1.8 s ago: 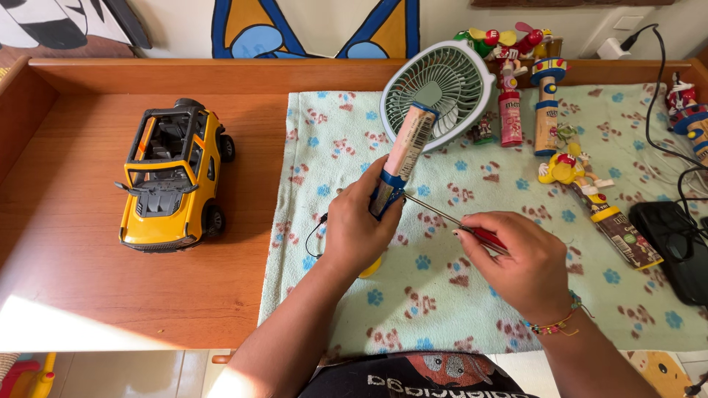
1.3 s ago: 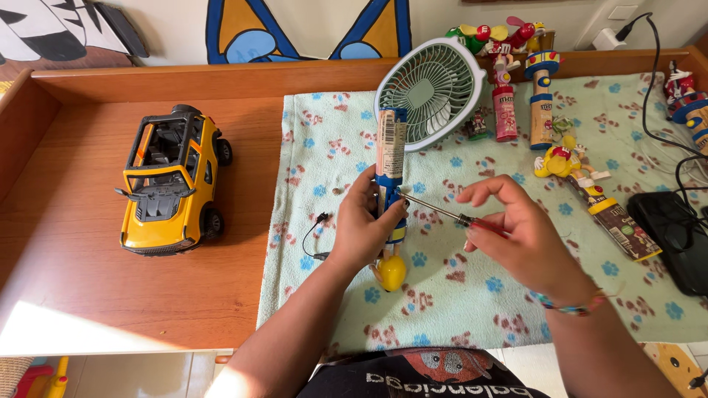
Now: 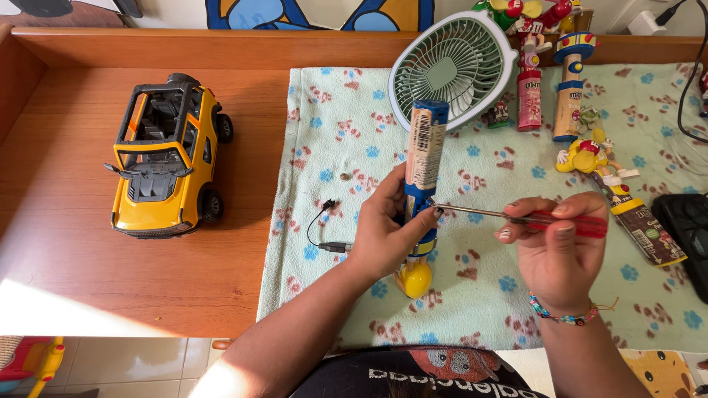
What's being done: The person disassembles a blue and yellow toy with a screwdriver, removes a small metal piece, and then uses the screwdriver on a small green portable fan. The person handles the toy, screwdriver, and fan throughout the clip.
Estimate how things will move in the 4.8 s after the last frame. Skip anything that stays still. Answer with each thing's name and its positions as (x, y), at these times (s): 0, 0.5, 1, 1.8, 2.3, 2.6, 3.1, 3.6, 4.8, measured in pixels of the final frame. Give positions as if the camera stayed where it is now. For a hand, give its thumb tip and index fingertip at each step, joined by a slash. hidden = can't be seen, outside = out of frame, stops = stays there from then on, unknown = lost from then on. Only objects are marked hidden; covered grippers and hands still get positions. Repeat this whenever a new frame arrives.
blue and yellow candy tube toy: (419, 197) (425, 198) (425, 198) (425, 199) (420, 199) (419, 199) (412, 197) (399, 189) (421, 194)
red-handled screwdriver: (522, 219) (521, 206) (523, 210) (525, 203) (518, 232) (517, 234) (505, 210) (488, 215) (501, 228)
left hand: (434, 215)/(421, 163) (438, 217)/(426, 164) (439, 219)/(428, 164) (436, 219)/(426, 166) (428, 214)/(414, 162) (429, 213)/(413, 163) (428, 210)/(409, 168) (413, 200)/(392, 155) (429, 212)/(421, 157)
right hand: (567, 226)/(561, 219) (574, 207)/(557, 210) (579, 215)/(562, 213) (577, 201)/(559, 192) (544, 250)/(576, 225) (542, 252)/(570, 227) (529, 224)/(567, 208) (530, 224)/(535, 223) (503, 248)/(516, 224)

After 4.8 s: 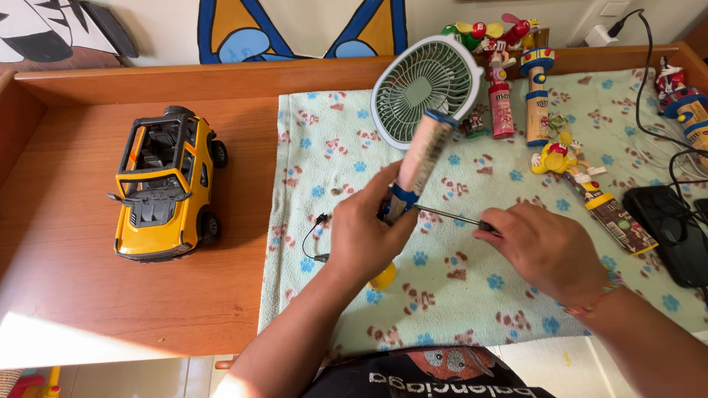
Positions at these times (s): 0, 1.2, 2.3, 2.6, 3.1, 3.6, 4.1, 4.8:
red-handled screwdriver: (481, 224) (477, 238) (459, 224) stops
left hand: (413, 212)/(402, 163) (426, 228)/(437, 189) (393, 207)/(378, 152) (398, 211)/(386, 160) (399, 215)/(388, 169) stops
right hand: (484, 242)/(494, 219) (468, 223)/(443, 213) (493, 239)/(480, 241) (497, 244)/(500, 218) (492, 243)/(496, 258) (477, 248)/(491, 227) (477, 251)/(481, 227) (471, 241)/(471, 217)

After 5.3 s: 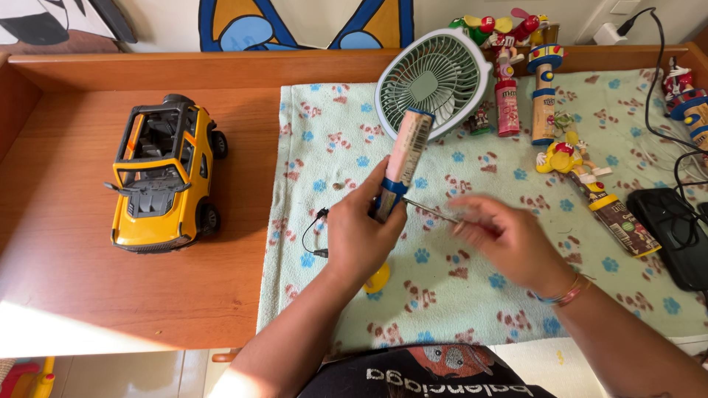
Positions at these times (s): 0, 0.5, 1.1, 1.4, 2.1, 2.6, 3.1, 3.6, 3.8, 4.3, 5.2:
blue and yellow candy tube toy: (393, 191) (395, 193) (399, 184) (373, 170) (388, 187) (389, 189) (389, 189) (390, 188) (398, 193) (396, 192) (409, 200)
red-handled screwdriver: (459, 222) (456, 228) (470, 230) (447, 202) (459, 221) (460, 228) (462, 220) (460, 217) (463, 228) (457, 217) (473, 250)
left hand: (401, 206)/(386, 155) (402, 205)/(387, 156) (418, 212)/(422, 199) (393, 192)/(395, 178) (396, 203)/(361, 143) (398, 201)/(379, 150) (397, 202)/(378, 149) (394, 209)/(376, 148) (399, 211)/(386, 150) (403, 209)/(383, 151) (412, 211)/(401, 161)
right hand: (460, 242)/(461, 212) (465, 224)/(449, 233) (468, 228)/(445, 205) (466, 222)/(463, 201) (468, 234)/(472, 213) (471, 223)/(449, 232) (473, 224)/(456, 222) (468, 230)/(467, 212) (472, 227)/(456, 219) (466, 232)/(469, 218) (470, 240)/(447, 237)

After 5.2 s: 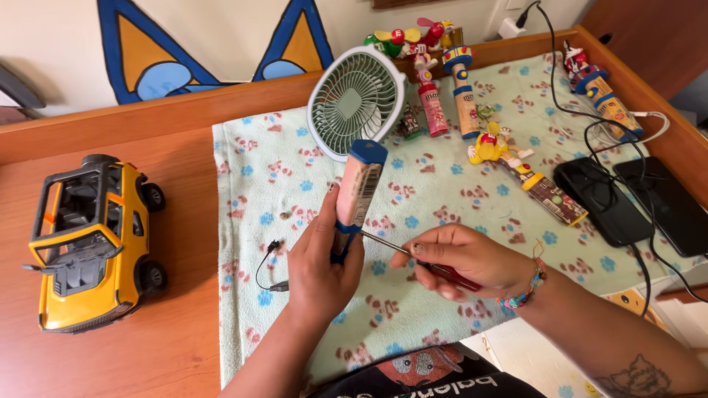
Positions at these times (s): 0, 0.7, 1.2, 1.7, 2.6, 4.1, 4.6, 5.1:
blue and yellow candy tube toy: (348, 224) (340, 222) (334, 222) (394, 231) (459, 75) (446, 105) stops
red-handled screwdriver: (420, 259) (411, 244) (424, 230) (431, 234) (445, 241) stops
short black USB cable: (257, 275) (257, 275) (257, 275) (257, 275) (257, 275) (257, 275) (258, 282) (281, 271)
small blue and black battery: hidden hidden hidden (349, 208) (349, 208) (349, 208) (349, 208) (332, 277)
left hand: (354, 234)/(332, 188) (351, 232)/(321, 185) (321, 218)/(324, 179) (391, 252)/(390, 198) (422, 263)/(431, 249) (265, 331)/(264, 312) (270, 329)/(265, 303) (300, 317)/(292, 282)
right hand: (415, 251)/(394, 251) (414, 242)/(391, 234) (423, 237)/(418, 222) (455, 229)/(412, 203) (454, 115)/(469, 84) (272, 240)/(264, 230) (371, 232)/(366, 224) (339, 276)/(333, 264)

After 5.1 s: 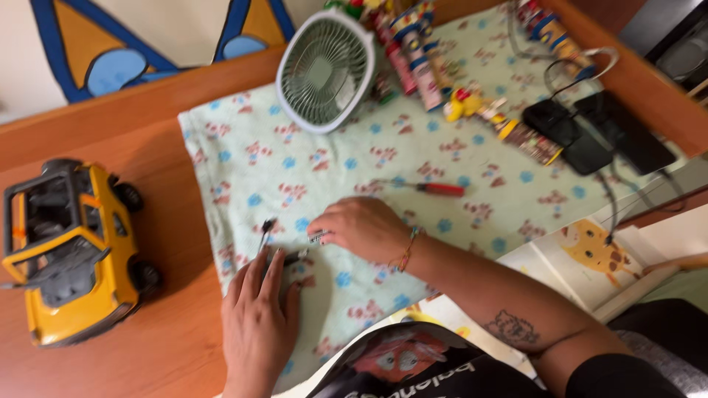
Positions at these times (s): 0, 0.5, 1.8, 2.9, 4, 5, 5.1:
red-handled screwdriver: (420, 187) (420, 187) (420, 187) (459, 134) (404, 132) (384, 155) (383, 155)
small green portable fan: (325, 72) (325, 72) (323, 67) (351, 213) (355, 208) (358, 223) (358, 229)
short black USB cable: (263, 245) (353, 194) (435, 155) (435, 155) hidden hidden hidden
small blue and black battery: (317, 237) (447, 193) (487, 158) hidden (496, 163) stops
left hand: (292, 284)/(277, 251) (383, 218)/(378, 210) (390, 107)/(373, 64) (300, 187)/(283, 167) (375, 240)/(324, 162) (368, 225)/(336, 187) (358, 205)/(336, 166)
right hand: (324, 238)/(315, 228) (451, 199)/(446, 187) (477, 158)/(479, 142) (480, 118)/(483, 98) (409, 130)/(435, 75) (388, 155)/(382, 109) (388, 153)/(384, 109)

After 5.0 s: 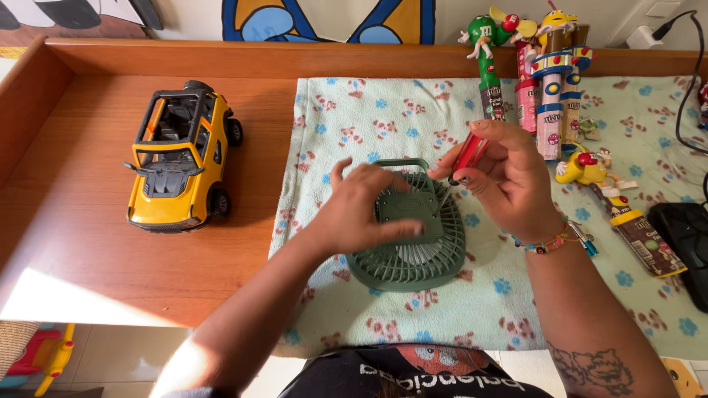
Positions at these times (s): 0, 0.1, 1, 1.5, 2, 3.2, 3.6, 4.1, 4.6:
red-handled screwdriver: (457, 175) (456, 174) (465, 161) (462, 172) (460, 175) (462, 164) stops
left hand: (415, 235)/(401, 188) (413, 212)/(410, 168) (457, 189)/(466, 161) (465, 193)/(480, 168) (468, 196)/(464, 171) (456, 181)/(463, 152) (463, 184)/(459, 155) (458, 175)/(476, 152) (462, 173)/(481, 155)
right hand: (462, 176)/(474, 131) (463, 175)/(476, 131) (458, 155)/(482, 135) (469, 161)/(480, 139) (454, 165)/(467, 133) (453, 165)/(462, 135) (450, 174)/(481, 139) (460, 158)/(460, 135) (469, 149)/(464, 120)

